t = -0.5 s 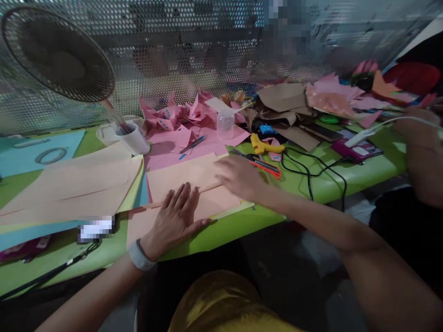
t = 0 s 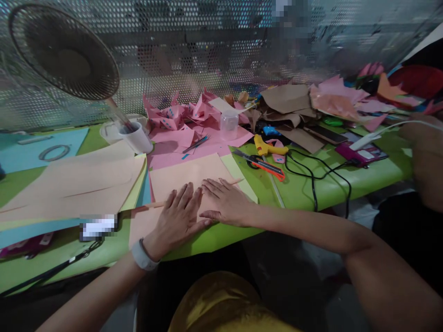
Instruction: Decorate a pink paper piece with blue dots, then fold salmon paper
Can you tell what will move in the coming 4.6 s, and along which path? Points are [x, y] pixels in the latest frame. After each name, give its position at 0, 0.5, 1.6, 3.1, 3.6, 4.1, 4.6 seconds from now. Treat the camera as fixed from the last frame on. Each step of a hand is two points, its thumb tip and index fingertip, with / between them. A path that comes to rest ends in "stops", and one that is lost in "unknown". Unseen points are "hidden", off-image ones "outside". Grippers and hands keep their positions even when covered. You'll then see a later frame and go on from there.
left hand: [208, 223]/[202, 191] [210, 223]/[201, 192] [193, 232]/[180, 196] [176, 239]/[166, 203] [203, 198]/[188, 206] [205, 197]/[186, 207] [209, 198]/[188, 205]
right hand: [201, 218]/[201, 187] [201, 216]/[201, 188] [218, 209]/[222, 181] [225, 196]/[229, 172] [194, 201]/[208, 198] [235, 188]/[251, 184] [201, 200]/[215, 195]

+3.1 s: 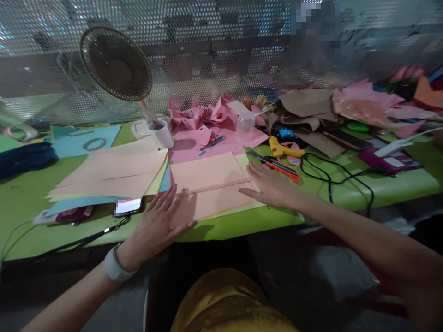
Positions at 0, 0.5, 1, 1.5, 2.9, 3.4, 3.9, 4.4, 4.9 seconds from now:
left hand: [192, 223]/[185, 191] [218, 190]/[204, 196] [220, 189]/[202, 197] [224, 191]/[204, 196] [196, 192]/[194, 193] [192, 195]/[195, 194] [194, 184]/[195, 186] [220, 205]/[214, 177] [220, 205]/[214, 179]
right hand: [239, 190]/[244, 169] [209, 193]/[222, 191] [248, 184]/[264, 182] [215, 192]/[229, 189] [225, 186]/[223, 187] [225, 186]/[222, 186] [220, 181]/[222, 183] stops

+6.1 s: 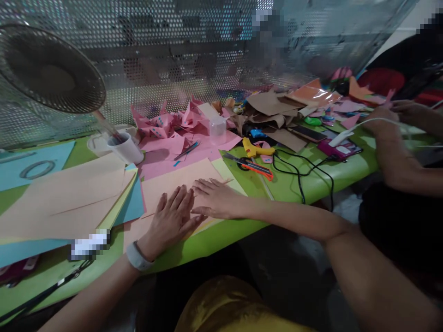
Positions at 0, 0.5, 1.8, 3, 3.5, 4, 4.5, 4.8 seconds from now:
folded salmon paper: [190, 188] [189, 188] [190, 195] [180, 195] [186, 193] [186, 191] [189, 190] [187, 193]
left hand: [198, 217]/[196, 194] [199, 218]/[194, 191] [186, 234]/[174, 199] [188, 235]/[179, 201] [187, 234]/[177, 201] [188, 233]/[178, 201] [194, 200]/[180, 210] [184, 206]/[166, 217]
right hand: [192, 211]/[190, 188] [194, 214]/[193, 190] [216, 209]/[218, 182] [180, 205]/[196, 205] [209, 195]/[225, 192] [201, 190]/[215, 189] [190, 203]/[206, 197] [190, 203]/[207, 197]

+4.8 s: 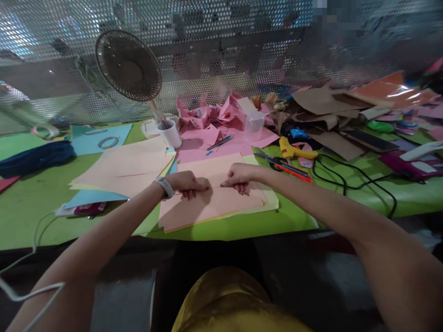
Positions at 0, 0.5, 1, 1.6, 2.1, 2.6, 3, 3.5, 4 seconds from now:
folded salmon paper: [215, 180] [203, 181] [208, 171] [211, 159] [210, 170] [210, 175] [210, 170] [209, 166] [215, 161]
left hand: [212, 191]/[194, 196] [175, 187]/[161, 189] [200, 165]/[191, 179] [205, 156]/[203, 166] [202, 163]/[201, 167] [206, 169]/[204, 174] [203, 164]/[203, 169] [208, 173]/[211, 166] [212, 176]/[221, 171]
right hand: [217, 189]/[233, 188] [219, 189]/[231, 186] [223, 182]/[231, 179] [213, 164]/[214, 167] [223, 183]/[199, 177] [216, 188]/[200, 188] [216, 185]/[202, 184] [215, 185]/[202, 186] [215, 169]/[219, 170]

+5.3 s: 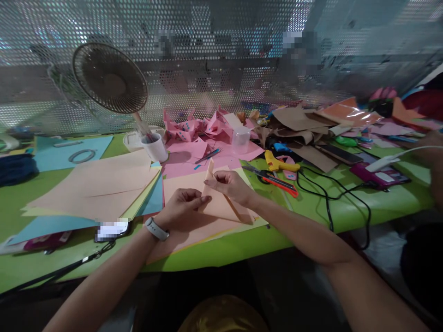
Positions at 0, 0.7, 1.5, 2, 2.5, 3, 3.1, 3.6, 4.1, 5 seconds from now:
folded salmon paper: [219, 199] [219, 200] [219, 200] [219, 200] [205, 180] [197, 171] stops
left hand: [210, 198]/[204, 205] [210, 196]/[198, 209] [212, 200]/[207, 209] [214, 202]/[206, 212] [204, 188]/[199, 199] [199, 180]/[201, 184] [200, 179]/[201, 188] [199, 181]/[202, 181] [193, 177]/[195, 183] [197, 180]/[198, 183]
right hand: [204, 183]/[216, 187] [205, 181]/[213, 188] [205, 179]/[219, 188] [205, 179]/[218, 188] [241, 143]/[228, 155] [203, 179]/[205, 178] [204, 180]/[204, 178] [204, 177]/[206, 181] [229, 154]/[227, 156] [206, 174]/[208, 185]

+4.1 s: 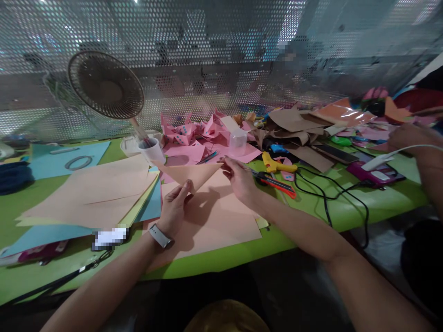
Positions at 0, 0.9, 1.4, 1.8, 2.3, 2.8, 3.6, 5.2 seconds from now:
folded salmon paper: [192, 174] [193, 175] [193, 175] [190, 177] [183, 168] [184, 163] [186, 174] [197, 180]
left hand: [191, 182]/[193, 187] [195, 185]/[196, 187] [192, 182]/[193, 187] [180, 178]/[183, 182] [194, 186]/[201, 191] [186, 182]/[186, 189] [180, 179]/[183, 179] [191, 186]/[193, 183]
right hand: [226, 157]/[225, 159] [204, 178]/[206, 189] [210, 169]/[213, 177] [207, 180]/[208, 186] [202, 187]/[204, 196] [205, 186]/[207, 195] [217, 164]/[208, 174] [267, 184]/[269, 180]

